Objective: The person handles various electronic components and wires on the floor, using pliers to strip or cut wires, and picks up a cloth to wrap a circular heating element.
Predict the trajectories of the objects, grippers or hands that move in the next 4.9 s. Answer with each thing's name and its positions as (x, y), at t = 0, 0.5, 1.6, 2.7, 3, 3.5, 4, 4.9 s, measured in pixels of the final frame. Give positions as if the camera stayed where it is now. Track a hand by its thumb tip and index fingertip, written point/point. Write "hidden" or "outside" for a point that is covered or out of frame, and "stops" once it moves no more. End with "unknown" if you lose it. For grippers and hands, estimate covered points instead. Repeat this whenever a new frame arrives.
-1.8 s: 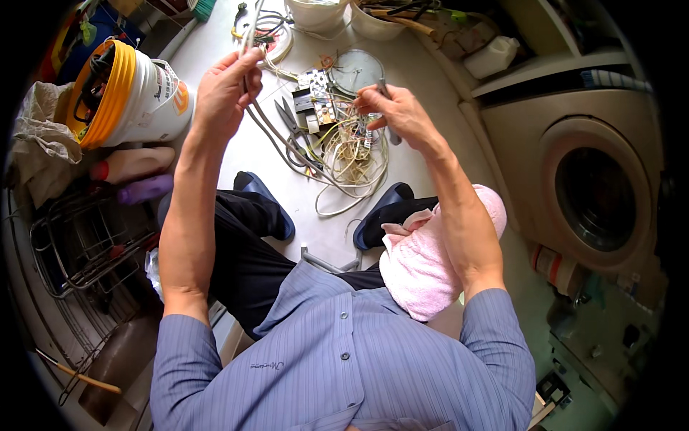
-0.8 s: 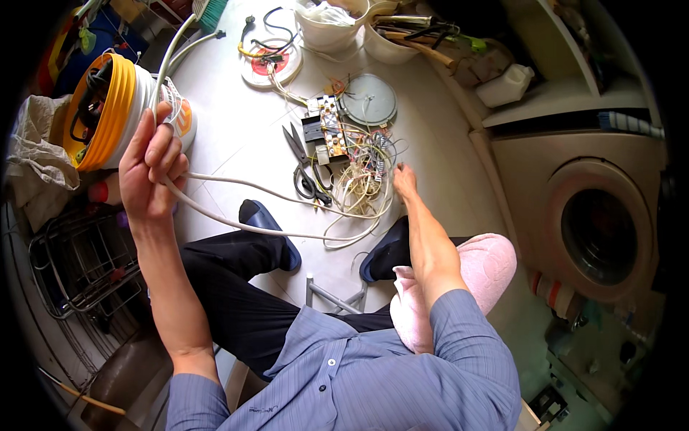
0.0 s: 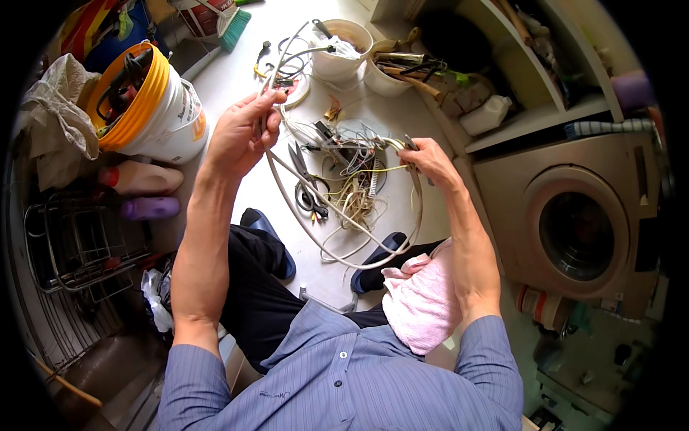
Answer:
grey-white power cable: (289, 196) (283, 214) (318, 249) (295, 257) (309, 245) (302, 244) stops
grey metal cutting tool: (413, 149) (374, 211) (398, 202) (379, 226) stops
round grey heating element: (358, 138) (364, 140) (364, 140) (374, 112) (397, 91) (368, 153) (346, 163) (351, 158)
tangle of wires with circuit board: (351, 170) (340, 180) (351, 204) stops
left hand: (266, 91)/(284, 98) (294, 114)/(291, 124) (326, 228)/(333, 228) (337, 258)/(336, 255) (347, 250)/(342, 246) (309, 138)/(326, 150) (306, 182)/(310, 169) (312, 180)/(316, 169)
right hand: (401, 154)/(405, 162) (374, 221)/(376, 220) (391, 198)/(391, 201) (379, 139)/(385, 140) (409, 126)/(414, 122) (383, 185)/(382, 180) (364, 209)/(357, 197) (366, 203)/(355, 187)

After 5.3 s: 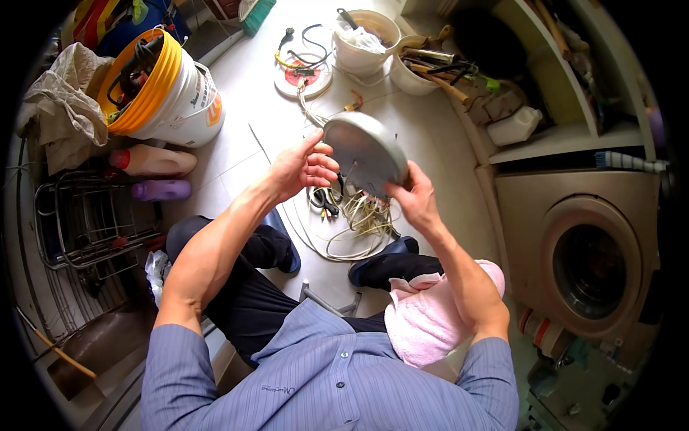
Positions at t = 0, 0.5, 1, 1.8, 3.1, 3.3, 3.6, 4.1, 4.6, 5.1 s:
round grey heating element: (365, 154) (392, 142) (396, 141) (418, 146) (355, 165) (341, 169) (326, 159) (300, 140) (317, 137) (320, 107)
left hand: (321, 137)/(332, 155) (334, 147)/(331, 145) (328, 141)/(332, 147) (333, 146)/(336, 146) (314, 150)/(313, 151) (297, 150)/(303, 151) (293, 145)/(289, 143) (275, 134)/(269, 123) (283, 133)/(278, 123) (287, 125)/(285, 114)
right hand: (390, 187)/(390, 167) (419, 162)/(413, 154) (417, 161)/(410, 152) (408, 159)/(403, 144) (519, 261)/(519, 254) (570, 266)/(573, 259) (581, 293)/(583, 283) (538, 267)/(537, 255) (496, 192)/(494, 183) (423, 163)/(425, 157)

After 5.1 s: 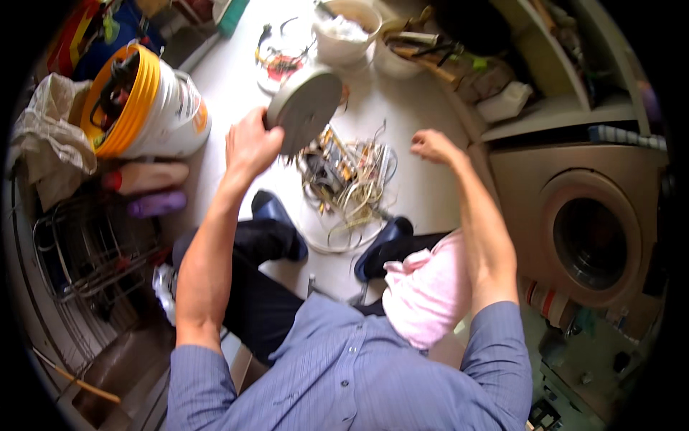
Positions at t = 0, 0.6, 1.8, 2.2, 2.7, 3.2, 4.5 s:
round grey heating element: (306, 110) (332, 124) (337, 132) (336, 133) (338, 134) (340, 137) (352, 154)
white plastic bag: (343, 29) (343, 29) (338, 20) (346, 10) (343, 24) stops
white tool bucket: (401, 54) (401, 54) (401, 54) (401, 54) (401, 54) (401, 54) (414, 117)
left hand: (274, 128)/(270, 116) (299, 146)/(296, 130) (305, 161)/(305, 140) (301, 165)/(302, 140) (305, 163)/(305, 140) (306, 166)/(307, 144) (315, 176)/(320, 154)
right hand: (414, 147)/(415, 140) (399, 118)/(400, 113) (362, 21)/(357, 20) (378, 4)/(376, 6) (376, 21)/(370, 23) (365, 50)/(362, 47) (426, 166)/(423, 155)

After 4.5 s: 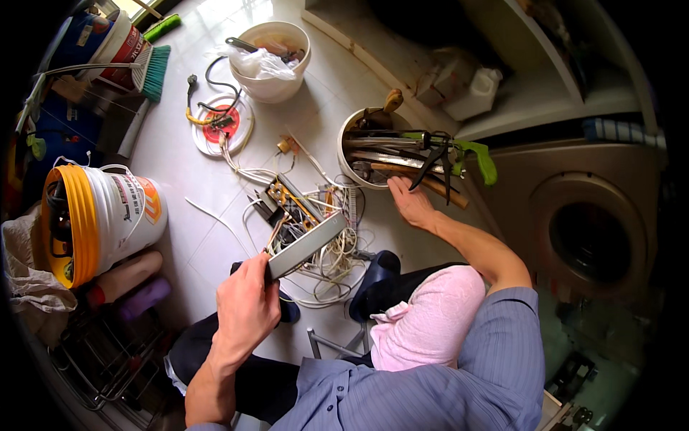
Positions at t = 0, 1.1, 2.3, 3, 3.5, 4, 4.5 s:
round grey heating element: (306, 247) (326, 238) (329, 243) (328, 245) (332, 247) stops
green-handled caulking gun: (436, 145) (436, 145) (430, 114) (435, 124) (435, 115) (442, 116) (442, 116)
long wooden-handled tool: (431, 181) (431, 181) (431, 181) (431, 181) (431, 181) (425, 170) (431, 156)
left hand: (272, 284)/(270, 260) (298, 264)/(291, 242) (297, 269)/(292, 246) (297, 272)/(293, 251) (299, 275)/(296, 254) (300, 273)/(297, 257) (300, 273)/(297, 261)
right hand: (399, 198)/(394, 186) (443, 215)/(437, 213) (469, 111)/(460, 109) (450, 157)/(446, 158) (443, 141)/(440, 142) (441, 167)/(444, 174) (459, 128)/(454, 144)

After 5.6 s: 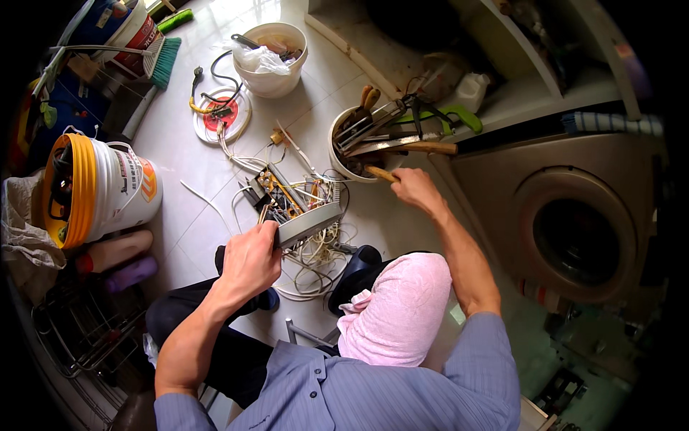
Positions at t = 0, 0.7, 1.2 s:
hammer with light wooden handle: (382, 173) (383, 141) (390, 139)
right hand: (396, 183)/(395, 175) (413, 156)/(405, 140) (413, 160)/(411, 153)

